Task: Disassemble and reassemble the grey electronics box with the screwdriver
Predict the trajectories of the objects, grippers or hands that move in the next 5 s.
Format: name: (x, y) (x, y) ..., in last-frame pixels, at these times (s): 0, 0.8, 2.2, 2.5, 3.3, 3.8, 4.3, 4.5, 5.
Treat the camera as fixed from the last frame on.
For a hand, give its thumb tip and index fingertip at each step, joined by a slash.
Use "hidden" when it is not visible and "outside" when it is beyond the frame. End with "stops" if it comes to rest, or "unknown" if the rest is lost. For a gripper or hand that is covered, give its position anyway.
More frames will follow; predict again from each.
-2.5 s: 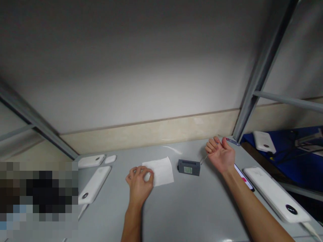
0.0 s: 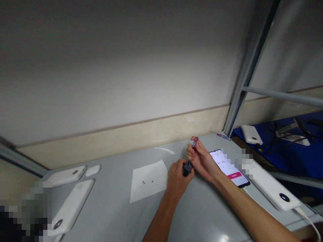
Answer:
small screwdriver with purple handle: (193, 149) (194, 147) (195, 147) (194, 147) (192, 155) (193, 154) (192, 156) (193, 152) (196, 150)
right hand: (195, 141)/(193, 140) (196, 141)/(192, 140) (193, 145)/(189, 145) (192, 146)/(188, 146) (196, 149)/(191, 153) (194, 148)/(188, 152) (193, 149)/(188, 154) (194, 147)/(189, 150) (195, 148)/(192, 146)

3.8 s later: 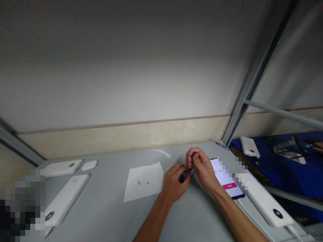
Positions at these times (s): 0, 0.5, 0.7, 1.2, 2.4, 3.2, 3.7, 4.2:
right hand: (194, 154)/(188, 157) (193, 155)/(187, 160) (194, 153)/(188, 155) (194, 154)/(191, 151) (197, 153)/(192, 159) (201, 147)/(194, 149) (201, 147)/(194, 147) (196, 151)/(189, 151)

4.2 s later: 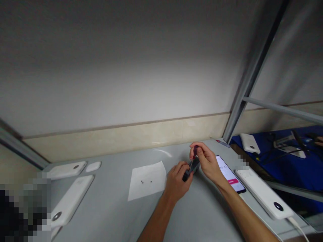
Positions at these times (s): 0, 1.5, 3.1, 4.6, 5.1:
grey electronics box: (190, 170) (185, 196) (188, 212) stops
small screwdriver with purple handle: (195, 153) (183, 184) (184, 189) (186, 191) (177, 187)
left hand: (190, 171)/(191, 171) (182, 195)/(183, 190) unknown
right hand: (196, 148)/(190, 148) (182, 181)/(170, 169) (184, 180)/(181, 182) (191, 186)/(185, 183) (174, 186)/(173, 187)

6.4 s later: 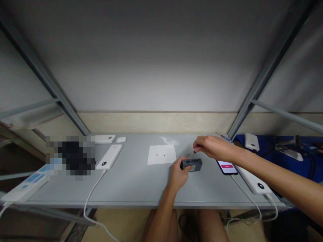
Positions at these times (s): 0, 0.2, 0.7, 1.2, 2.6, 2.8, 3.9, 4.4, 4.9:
small screwdriver with purple handle: (194, 151) (193, 151) (192, 151) (191, 152) (188, 150) (188, 150) (188, 155) (188, 152) (188, 149)
right hand: (197, 149)/(195, 151) (193, 151)/(194, 151) (192, 151)/(193, 151) (193, 151)/(192, 152) (184, 149)/(190, 148) (184, 151)/(187, 151) (186, 154)/(186, 151) (190, 162)/(181, 164) (187, 140)/(187, 143)

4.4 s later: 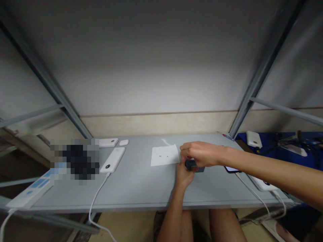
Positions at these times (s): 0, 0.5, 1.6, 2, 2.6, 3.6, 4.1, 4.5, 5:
grey electronics box: (195, 166) (195, 166) (194, 166) (189, 166) (189, 165) (193, 165) (193, 160) (188, 155) (187, 156)
small screwdriver with purple handle: (191, 151) (191, 147) (190, 145) (212, 160) hidden (196, 149) (191, 139) (194, 141) (194, 142)
left hand: (196, 169)/(193, 161) (196, 170)/(193, 165) (195, 169)/(193, 165) (193, 166)/(193, 164) (195, 168)/(193, 163) (195, 169)/(192, 165) (196, 163)/(193, 157) (193, 159)/(190, 157) (193, 159)/(190, 157)
right hand: (194, 160)/(185, 163) (190, 138)/(190, 141) (188, 133)/(183, 141) (190, 163)/(189, 164) (193, 165)/(188, 165) (193, 143)/(191, 145) (188, 136)/(185, 133) (193, 139)/(192, 132) (193, 139)/(193, 133)

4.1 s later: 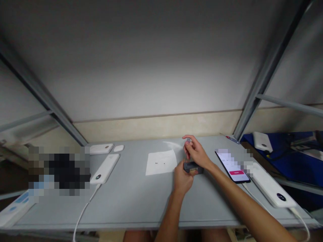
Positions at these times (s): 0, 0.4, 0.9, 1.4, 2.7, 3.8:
grey electronics box: (193, 168) (187, 163) (186, 164) (187, 163) (187, 162) (189, 165)
small screwdriver with purple handle: (189, 146) (193, 148) (192, 148) (195, 146) (193, 146) (199, 145)
left hand: (196, 172)/(192, 165) (192, 167)/(189, 166) (192, 167)/(189, 166) (194, 167)/(190, 160) (193, 166)/(190, 161) (186, 165)/(187, 164)
right hand: (185, 142)/(182, 139) (191, 145)/(190, 137) (192, 146)/(191, 137) (193, 143)/(192, 136) (191, 144)/(191, 139) (196, 141)/(196, 136)

